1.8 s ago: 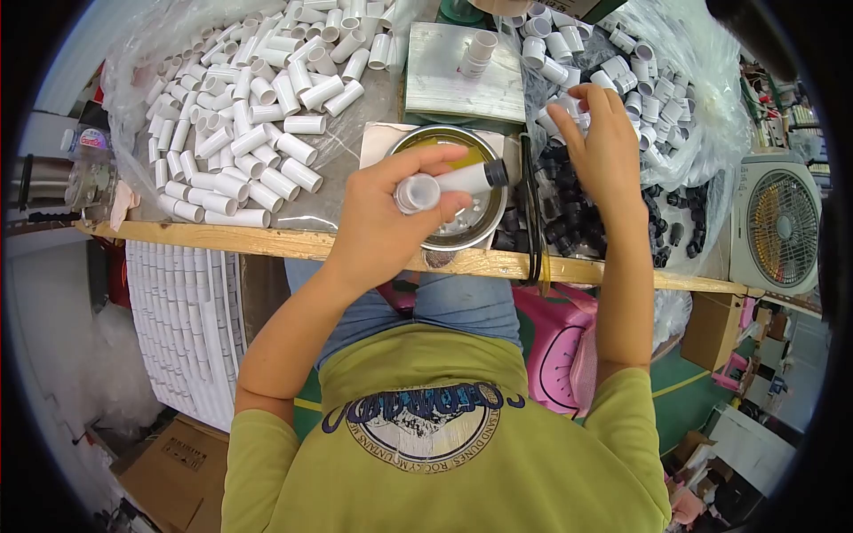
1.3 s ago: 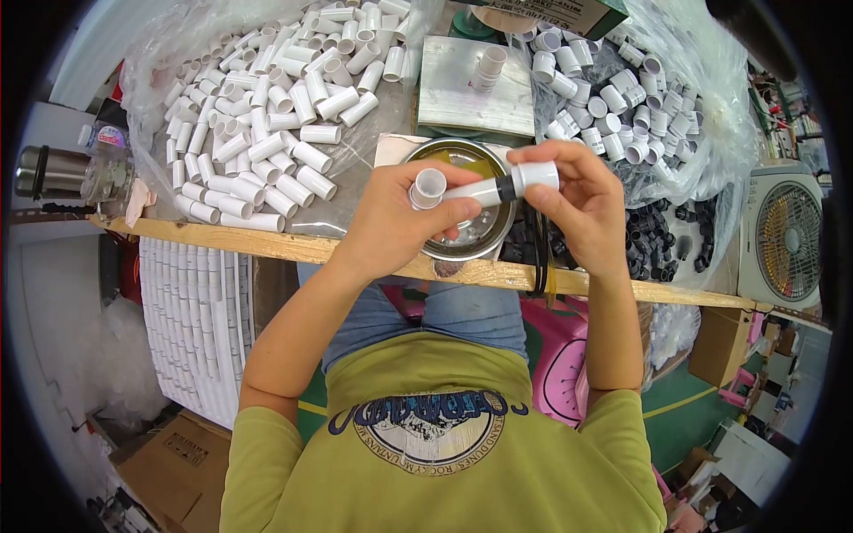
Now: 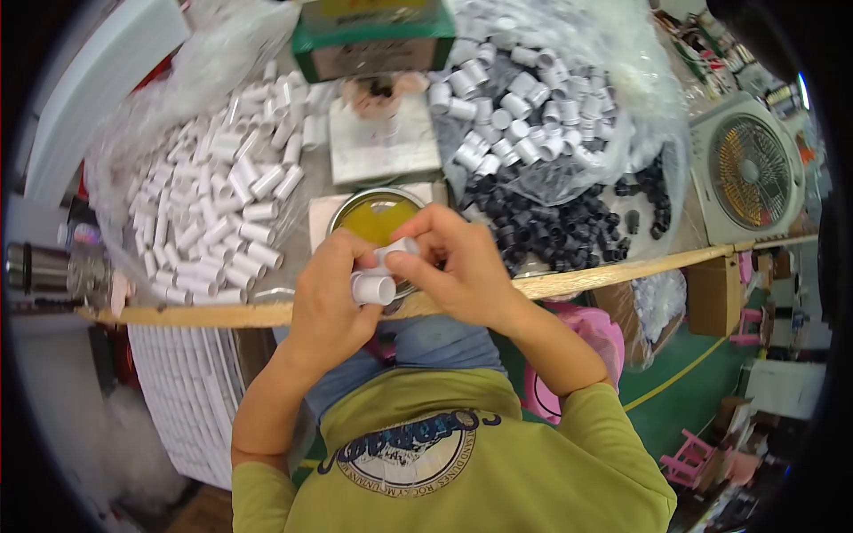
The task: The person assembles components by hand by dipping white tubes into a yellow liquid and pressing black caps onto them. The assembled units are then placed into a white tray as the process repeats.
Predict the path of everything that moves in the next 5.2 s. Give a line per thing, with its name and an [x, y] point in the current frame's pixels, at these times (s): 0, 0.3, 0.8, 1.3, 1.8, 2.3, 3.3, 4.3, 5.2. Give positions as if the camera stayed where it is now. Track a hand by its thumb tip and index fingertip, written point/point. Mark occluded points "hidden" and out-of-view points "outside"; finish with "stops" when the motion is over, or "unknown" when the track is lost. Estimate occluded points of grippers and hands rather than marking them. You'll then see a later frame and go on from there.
white tube assembly: [373, 288] [390, 303] [300, 178] [299, 230] [346, 276] [343, 248] [321, 177] [356, 377] hidden
white tube assembly: [396, 255] [392, 260] [349, 233] [312, 209] [364, 247] [365, 226] [330, 159] [358, 359] hidden
white tube: [382, 123] [382, 123] [382, 123] [382, 123] [382, 123] [382, 123] [382, 123] [369, 333] hidden
white tube: hidden hidden hidden [354, 211] [405, 232] [405, 225] [381, 171] hidden [396, 112]
black cap: hidden hidden [486, 167] [390, 221] [402, 223] [408, 212] hidden hidden hidden
short white sleeve: hidden hidden hidden hidden hidden [499, 163] [406, 155] hidden [392, 130]
left hand: [388, 286]/[366, 259] [381, 276]/[374, 271] [281, 191]/[285, 167] [338, 238]/[326, 209] [373, 265]/[367, 230] [392, 250]/[379, 225] [358, 203]/[359, 171] [354, 358]/[342, 338] [225, 458]/[199, 460]
right hand: [391, 262]/[404, 245] [388, 264]/[410, 256] [481, 175]/[491, 163] [403, 232]/[395, 222] [438, 208]/[436, 183] [504, 174]/[489, 151] [406, 179]/[413, 156] [412, 290]/[418, 287] [483, 161]/[477, 135]

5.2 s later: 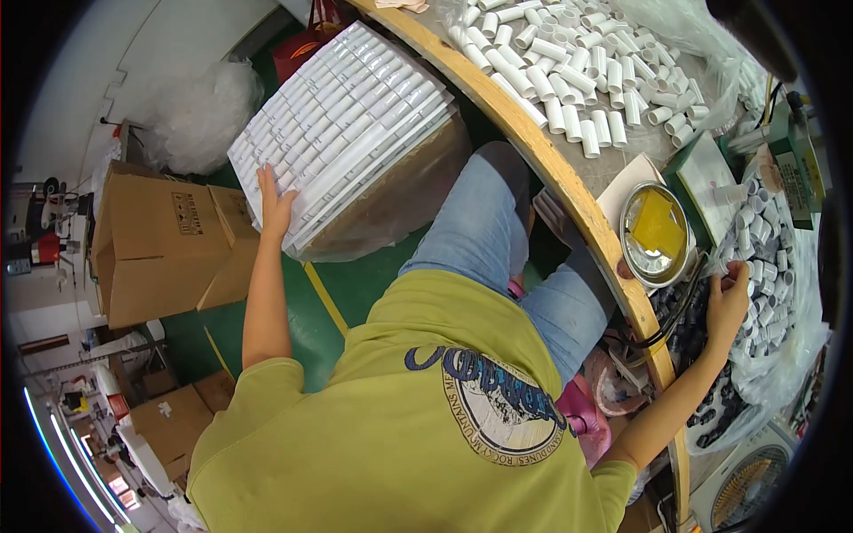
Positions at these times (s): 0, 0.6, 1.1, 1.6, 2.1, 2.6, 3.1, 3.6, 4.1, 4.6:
white tube: [732, 193] [732, 193] [732, 193] [732, 193] [732, 193] [732, 193] [732, 193] [732, 193] [732, 193] [685, 232]
short white sleeve: [718, 196] [718, 196] [718, 196] [718, 196] [718, 196] [718, 196] [718, 196] [718, 196] [718, 196] [700, 257]
white tube: hidden hidden [599, 145] [647, 173] [661, 203] [678, 226] [723, 198] [726, 197] [748, 201] [735, 187]
black cap: hidden hidden [703, 331] [739, 276] [698, 233] [698, 242] hidden hidden hidden hidden
short white sleeve: hidden hidden [709, 350] [742, 308] [709, 275] [705, 279] [730, 224] [730, 215] [733, 205] [719, 190]
left hand: [291, 190]/[267, 165] [563, 122]/[583, 111] [600, 147]/[615, 139] [655, 184]/[665, 158] [657, 214]/[661, 189] [675, 235]/[681, 218] [718, 216]/[736, 190] [718, 193]/[731, 173] [700, 175]/[707, 148] [703, 249]/[706, 239]
right hand: [719, 276]/[733, 260] [746, 292]/[748, 283] [698, 338]/[713, 324] [733, 287]/[741, 284] [697, 246]/[703, 239] [685, 263]/[709, 239] [724, 241]/[738, 221] [725, 215]/[737, 197] [750, 218]/[762, 216] [709, 259]/[718, 248]

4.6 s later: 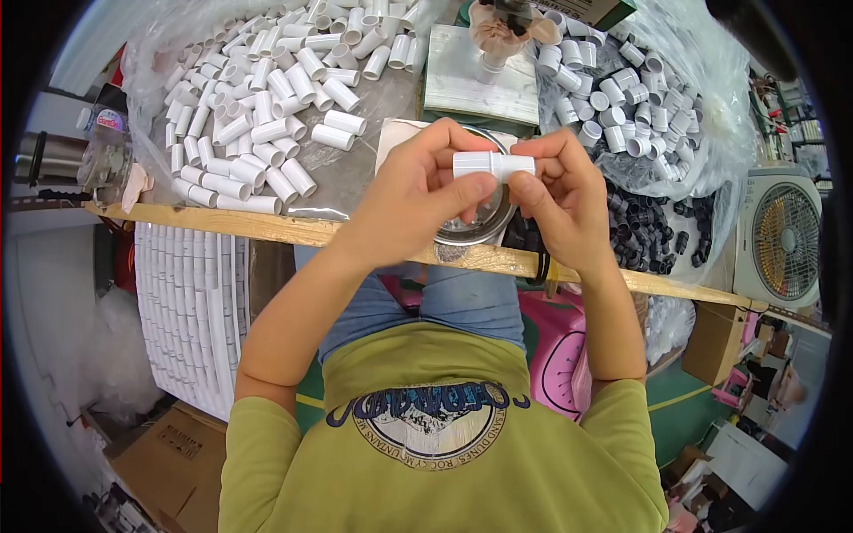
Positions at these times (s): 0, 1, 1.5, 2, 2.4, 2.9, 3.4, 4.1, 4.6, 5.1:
white tube: [472, 165] [333, 129] [367, 142] [392, 140] [410, 145] [438, 131] [479, 55] [468, 194] [453, 177] [358, 114]
short white sleeve: [514, 168] [403, 157] [355, 156] [405, 159] [424, 163] [443, 150] [444, 170] [445, 201] [407, 177] [373, 156]
white tube: [493, 56] [493, 56] [493, 56] [493, 56] [493, 56] [493, 56] [489, 97] [479, 176] [480, 163] [371, 101]
short white sleeve: [486, 72] [486, 72] [486, 72] [486, 72] [486, 72] [486, 72] [494, 106] [507, 174] hidden hidden
white tube: hidden hidden [397, 137] [441, 139] [468, 142] [493, 129] [525, 63] [496, 54] stops
black cap: hidden [568, 134] [482, 152] [492, 149] [506, 158] [527, 141] hidden hidden hidden hidden
short white sleeve: hidden hidden hidden hidden hidden [539, 144] [511, 81] [487, 71] stops
left hand: [490, 184]/[491, 161] [335, 137]/[340, 112] [401, 158]/[404, 125] [439, 148]/[444, 125] [458, 155]/[462, 127] [493, 149]/[484, 117] [476, 67]/[481, 34] [485, 206]/[477, 154] [457, 182]/[469, 133] [365, 126]/[363, 96]
right hand: [512, 179]/[516, 153] [574, 142]/[581, 137] [496, 165]/[493, 151] [501, 168]/[499, 151] [542, 150]/[554, 134] [534, 154]/[535, 123] [503, 91]/[523, 79] [488, 183]/[490, 165] [524, 167]/[523, 157] [546, 149]/[549, 142]

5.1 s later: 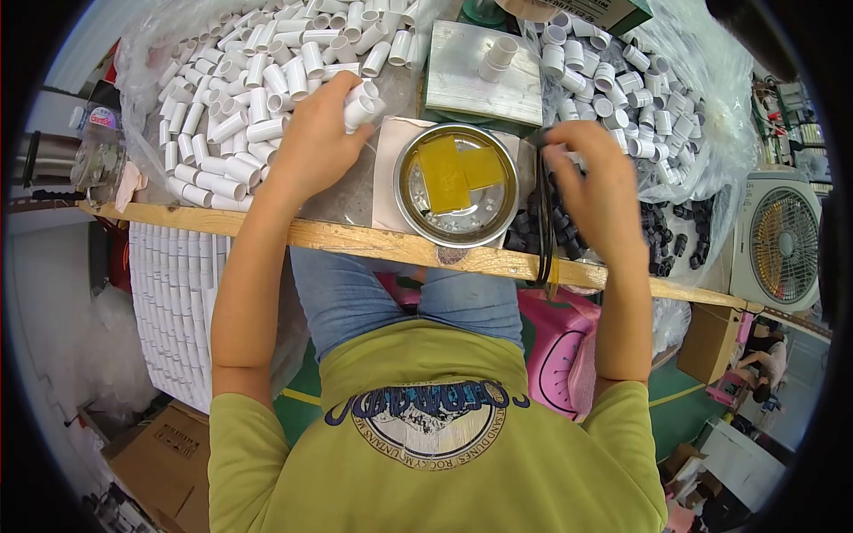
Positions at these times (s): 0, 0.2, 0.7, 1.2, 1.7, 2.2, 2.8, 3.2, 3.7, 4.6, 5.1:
white tube: [357, 112] [364, 130] [442, 201] [430, 150] [473, 56] [416, 157] [414, 306] [385, 357] [189, 399] hidden hidden
short white sleeve: [373, 156] [360, 149] [391, 158] [425, 169] [419, 174] [412, 180] [414, 330] hidden hidden hidden hidden
white tube: [371, 99] [382, 109] [464, 178] [456, 137] [466, 32] [451, 144] [459, 300] [394, 331] hidden hidden hidden
short white sleeve: hidden hidden hidden hidden hidden [443, 173] [448, 325] hidden hidden hidden hidden
white tube: [501, 53] [501, 53] [501, 53] [501, 53] [501, 53] [460, 199] [458, 360] [407, 312] hidden hidden hidden
short white sleeve: [489, 69] [489, 69] [489, 69] [489, 69] [489, 69] [491, 187] [485, 359] hidden hidden hidden hidden
white tube: hidden [404, 131] [486, 166] [477, 158] [535, 78] [503, 56] stops
black cap: [545, 139] [480, 167] [506, 161] [508, 145] hidden hidden hidden hidden hidden hidden hidden
short white sleeve: hidden hidden hidden [549, 133] [522, 94] [492, 73] stops
black cap: hidden hidden hidden hidden hidden hidden hidden hidden hidden [606, 180] [481, 168]
left hand: [364, 125]/[363, 93] [405, 153]/[391, 119] [461, 186]/[468, 163] [469, 179]/[470, 150] [488, 70]/[466, 33] [465, 213]/[466, 168] [459, 367]/[472, 328] [391, 329]/[387, 311] [194, 401]/[184, 397] [208, 256]/[197, 234] [334, 170]/[332, 143]
right hand: [550, 152]/[554, 144] [496, 181]/[493, 171] [551, 138]/[544, 136] [555, 155]/[557, 123] [517, 106]/[529, 92] [489, 202]/[488, 166] [490, 362]/[491, 359] [518, 259]/[524, 245] [583, 195]/[574, 176] [610, 192]/[615, 185] [492, 181]/[492, 172]

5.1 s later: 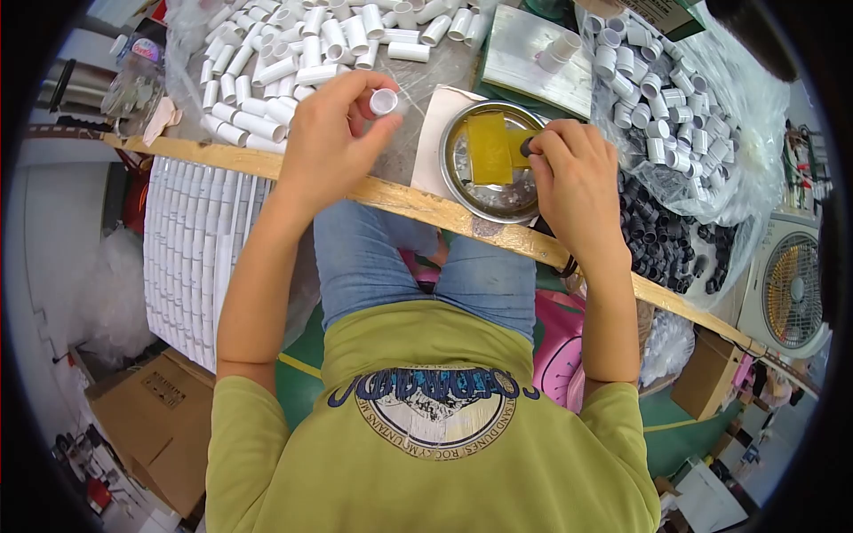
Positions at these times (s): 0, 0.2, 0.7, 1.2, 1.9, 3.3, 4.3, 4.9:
white tube: [562, 47] [562, 47] [562, 47] [562, 47] [562, 47] [562, 47] [525, 177] [411, 67]
short white sleeve: [548, 60] [548, 60] [548, 60] [548, 60] [548, 60] [548, 60] [551, 181] hidden
white tube: [381, 103] [470, 141] [549, 160] [551, 158] [566, 114] [531, 42] [562, 44] [562, 44]
black cap: [529, 147] [541, 137] [583, 163] [587, 164] [602, 118] hidden hidden hidden
short white sleeve: hidden hidden hidden hidden [670, 109] hidden [548, 59] [548, 59]
left hand: [385, 121]/[388, 95] [456, 160]/[459, 129] [541, 175]/[533, 150] [543, 163]/[541, 146] [562, 119]/[557, 105] [534, 62]/[527, 52] [530, 184]/[534, 150] [396, 66]/[411, 49]
right hand: [538, 161]/[540, 152] [555, 153]/[561, 145] [585, 179]/[587, 164] [649, 146]/[674, 117] [660, 109]/[670, 97] [564, 84]/[579, 62] [574, 180]/[588, 169] [646, 177]/[649, 157]

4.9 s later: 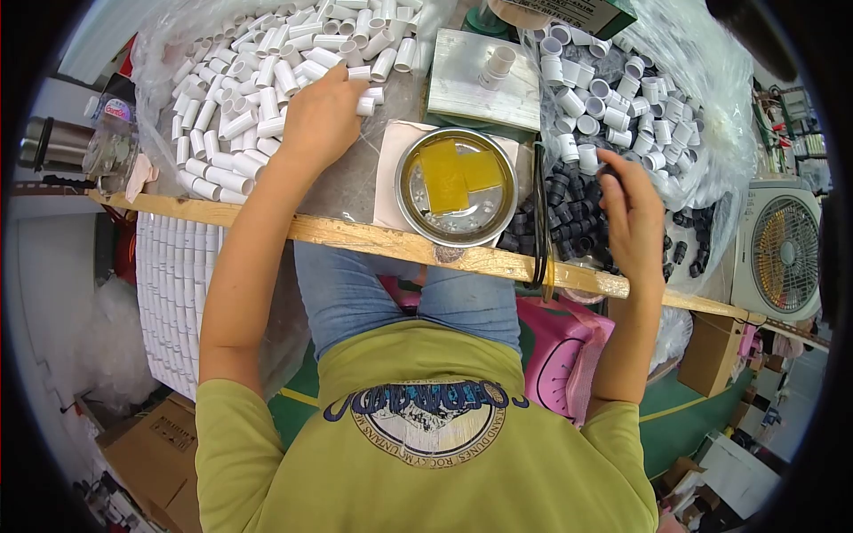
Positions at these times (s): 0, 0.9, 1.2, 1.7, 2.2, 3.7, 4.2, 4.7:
white tube: [363, 105] [459, 219] [445, 163] [443, 144] [507, 148] [467, 170] [410, 140] [355, 115]
short white sleeve: hidden hidden [433, 172] [438, 160] [491, 154] hidden hidden [350, 136]
white tube: [500, 61] [500, 61] [500, 61] [500, 61] [500, 61] [485, 137] [433, 115] [380, 97]
short white sleeve: [489, 79] [489, 79] [489, 79] [489, 79] [489, 79] hidden hidden [380, 123]
white tube: hidden [481, 178] [484, 161] [489, 169] hidden [502, 57] stops
black cap: [606, 172] [541, 158] [513, 154] [524, 166] hidden hidden hidden hidden
short white sleeve: [588, 159] [588, 159] [587, 156] [551, 159] [532, 173] [491, 74] stops
black cap: hidden hidden hidden hidden hidden hidden [589, 173] [479, 167]
left hand: [347, 108]/[359, 88] [451, 201]/[480, 163] [481, 178]/[485, 140] [488, 177]/[491, 161] [522, 166]/[524, 133] [461, 161]/[482, 121] [406, 52]/[408, 30] [400, 150]/[391, 101]
right hand: [602, 179]/[603, 158] [492, 158]/[498, 162] [591, 157]/[598, 144] [552, 175]/[547, 132] [525, 200]/[516, 151] [555, 163]/[548, 165] [588, 177]/[594, 168] [488, 185]/[486, 170]

